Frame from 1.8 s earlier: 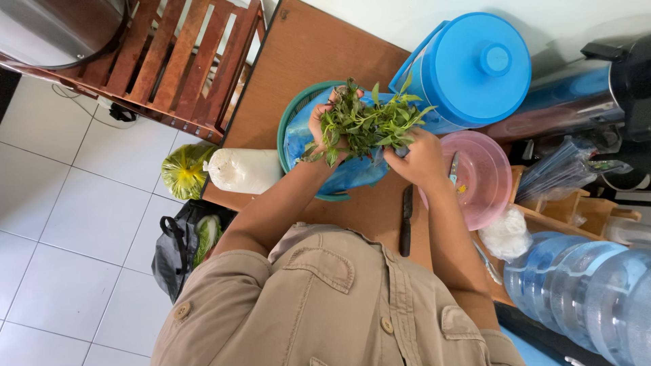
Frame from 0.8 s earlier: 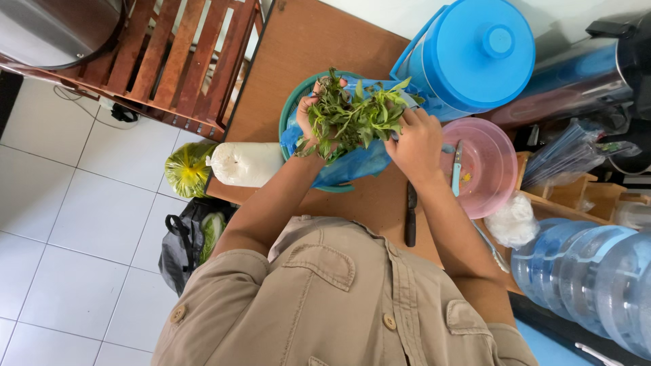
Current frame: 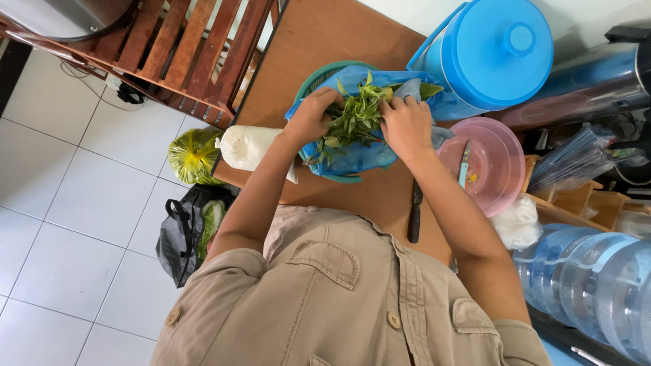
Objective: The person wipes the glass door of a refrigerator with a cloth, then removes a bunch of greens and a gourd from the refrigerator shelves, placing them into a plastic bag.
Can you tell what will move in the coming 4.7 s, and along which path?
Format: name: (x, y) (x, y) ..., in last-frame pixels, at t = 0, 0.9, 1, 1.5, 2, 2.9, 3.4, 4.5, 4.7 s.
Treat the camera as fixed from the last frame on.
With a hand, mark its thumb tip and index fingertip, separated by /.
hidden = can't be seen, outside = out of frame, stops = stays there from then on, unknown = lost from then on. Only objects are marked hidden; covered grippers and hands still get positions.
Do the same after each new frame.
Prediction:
gray-blue cloth: (439, 136) (409, 118) (417, 119) (456, 152) (415, 222) outside outside outside outside
blue plastic bag: (361, 137) (361, 137) (360, 138) (370, 139) (384, 124) hidden hidden hidden hidden
left hand: (323, 116)/(340, 103) (308, 95)/(328, 80) (310, 92)/(330, 79) (331, 92)/(332, 88) (401, 153)/(408, 155) outside outside outside outside
right hand: (385, 122)/(381, 103) (393, 139)/(404, 104) (399, 139)/(413, 109) (455, 127)/(464, 121) (446, 218)/(428, 208) outside outside outside outside

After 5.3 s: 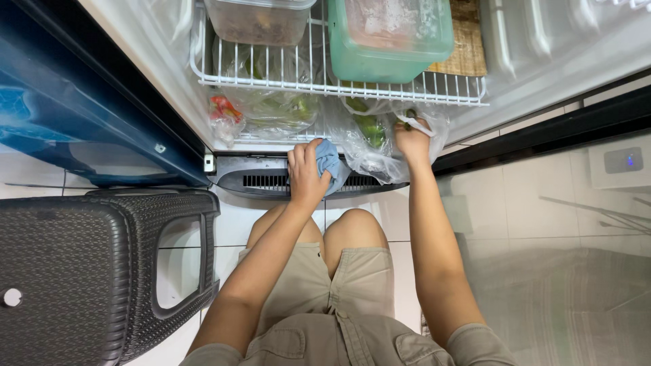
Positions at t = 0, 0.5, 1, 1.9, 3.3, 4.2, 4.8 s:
gray-blue cloth: (330, 163) (331, 161) (329, 171) (324, 192) (324, 192) (301, 196) (273, 209)
long curved green gourd: hidden (415, 146) (384, 158) (426, 175) (360, 235) (223, 205) (219, 209)
thin white plastic bag: (419, 134) (417, 145) (399, 150) (419, 124) (152, 134) (258, 261) (264, 266)
large translucent plastic bag: (368, 155) (368, 155) (364, 179) hidden (403, 179) stops
left hand: (326, 170)/(319, 139) (329, 175)/(321, 140) (358, 166)/(366, 141) (318, 111)/(323, 99) (45, 179)/(6, 148) (212, 202)/(222, 188) (175, 191)/(195, 169)
right hand: (398, 124)/(401, 117) (432, 167)/(414, 171) (409, 181)/(403, 168) (486, 214)/(465, 184) (438, 240)/(420, 222) (314, 189)/(308, 174) (299, 197)/(287, 188)

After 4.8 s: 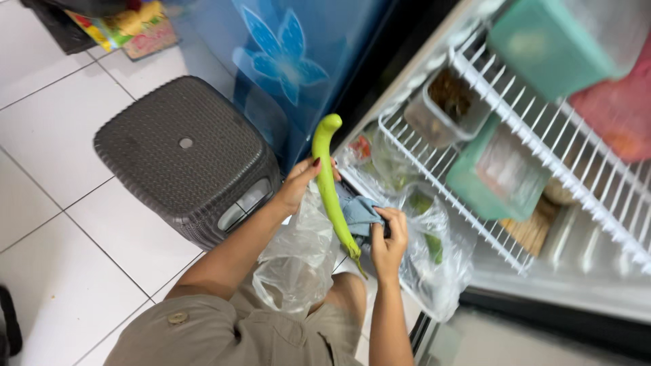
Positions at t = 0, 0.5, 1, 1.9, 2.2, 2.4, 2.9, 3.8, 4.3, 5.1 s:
gray-blue cloth: (359, 216) (88, 116) hidden hidden hidden hidden hidden hidden hidden hidden
long curved green gourd: (330, 191) (197, 224) hidden hidden hidden hidden hidden hidden hidden hidden
thin white plastic bag: (297, 254) outside hidden hidden hidden hidden hidden hidden hidden hidden
left hand: (322, 163)/(337, 161) (204, 215)/(234, 180) unknown
right hand: (378, 222)/(377, 211) (186, 150)/(166, 95) unknown

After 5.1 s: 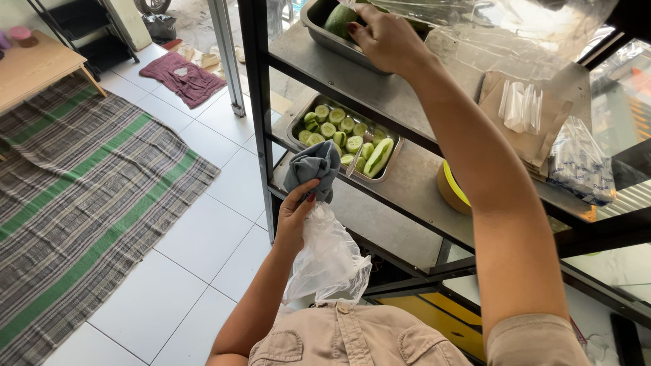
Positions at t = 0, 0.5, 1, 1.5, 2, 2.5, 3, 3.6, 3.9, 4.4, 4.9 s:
gray-blue cloth: (312, 170) (295, 186) (287, 211) (163, 328) outside outside outside outside hidden hidden hidden
thin white plastic bag: (328, 256) (323, 272) (318, 294) outside outside outside outside outside hidden hidden hidden
left hand: (313, 198)/(316, 184) (298, 217)/(301, 202) (291, 238)/(294, 223) (180, 346)/(183, 331) outside outside outside outside outside unknown
right hand: (362, 34)/(361, 13) (328, 34)/(332, 31) unknown

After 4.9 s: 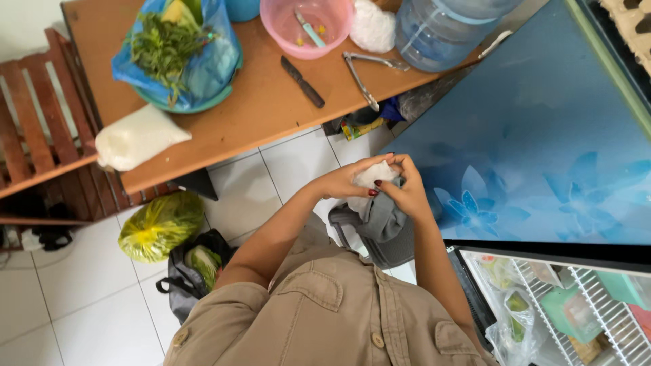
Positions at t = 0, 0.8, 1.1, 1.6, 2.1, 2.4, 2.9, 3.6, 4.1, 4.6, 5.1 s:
gray-blue cloth: (381, 217) (381, 130) (386, 125) (402, 115) (424, 144) (452, 206) (496, 346) (501, 361) (501, 354) (502, 349) (502, 347)
thin white plastic bag: (374, 176) outside (396, 7) (382, 39) (386, 23) (386, 23) hidden hidden hidden hidden hidden
large translucent plastic bag: (511, 341) (511, 341) (511, 341) (511, 341) (511, 341) (511, 341) (511, 341) (511, 341) (531, 356) (537, 346) (543, 350)
small clear bag of green vegetables: (517, 318) (517, 318) (517, 318) (517, 318) (517, 318) (517, 318) (517, 318) (517, 318) (517, 318) (520, 332) (522, 333)
left hand: (372, 197)/(388, 155) (379, 2)/outside (388, 12)/outside (389, 24)/(391, 9) (438, 108)/(446, 97) (462, 200)/(475, 189) (511, 344)/(519, 336) (524, 327)/(527, 325) (505, 326)/(524, 326) (521, 319)/(538, 320) (523, 319)/(549, 326)
right hand: (379, 183)/(386, 162) (391, 115)/(402, 104) (393, 110)/(404, 99) (405, 104)/(416, 94) (448, 142)/(446, 145) (474, 207)/(469, 206) (519, 350)/(513, 343) (529, 359)/(530, 357) (514, 350)/(537, 357) (521, 350)/(531, 351) (527, 353)/(530, 352)

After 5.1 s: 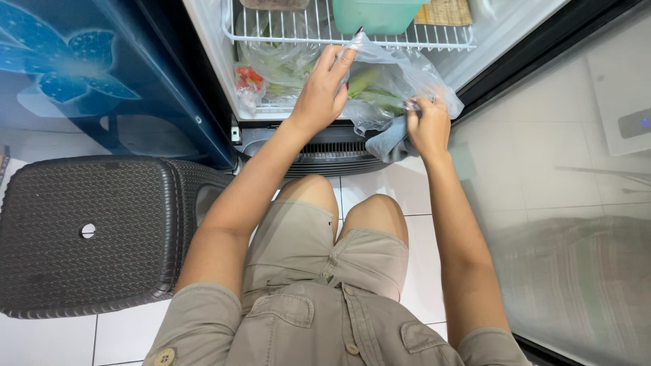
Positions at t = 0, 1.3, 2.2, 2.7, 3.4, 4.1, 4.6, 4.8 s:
gray-blue cloth: (390, 142) (406, 186) (390, 194) (381, 199) (380, 199) (372, 195) (383, 204) (396, 217)
large translucent plastic bag: (412, 79) (381, 105) (391, 111) (391, 122) (392, 128) (392, 118) (396, 117) (398, 117)
small clear bag of green vegetables: (378, 98) (398, 157) (379, 173) (368, 181) (369, 178) (361, 173) (359, 188) (365, 206)
clear bag of pale green vegetables: (288, 69) (264, 60) (281, 79) (279, 92) (282, 95) (287, 85) (285, 79) (285, 79)
small bag of red chilies: (248, 80) (248, 80) (248, 80) (248, 80) (248, 121) (260, 100) (252, 105) (252, 105)
left hand: (341, 85)/(357, 42) (311, 85)/(302, 55) (318, 151)/(326, 126) (313, 166)/(321, 153) (265, 149)/(246, 130) (274, 116)/(268, 84) (318, 167)/(328, 156) (339, 154)/(352, 126)
right hand: (409, 108)/(411, 102) (450, 138)/(449, 144) (419, 156)/(419, 157) (402, 161)/(402, 163) (404, 162)/(404, 164) (398, 158)/(398, 160) (396, 173)/(395, 173) (417, 189)/(417, 187)

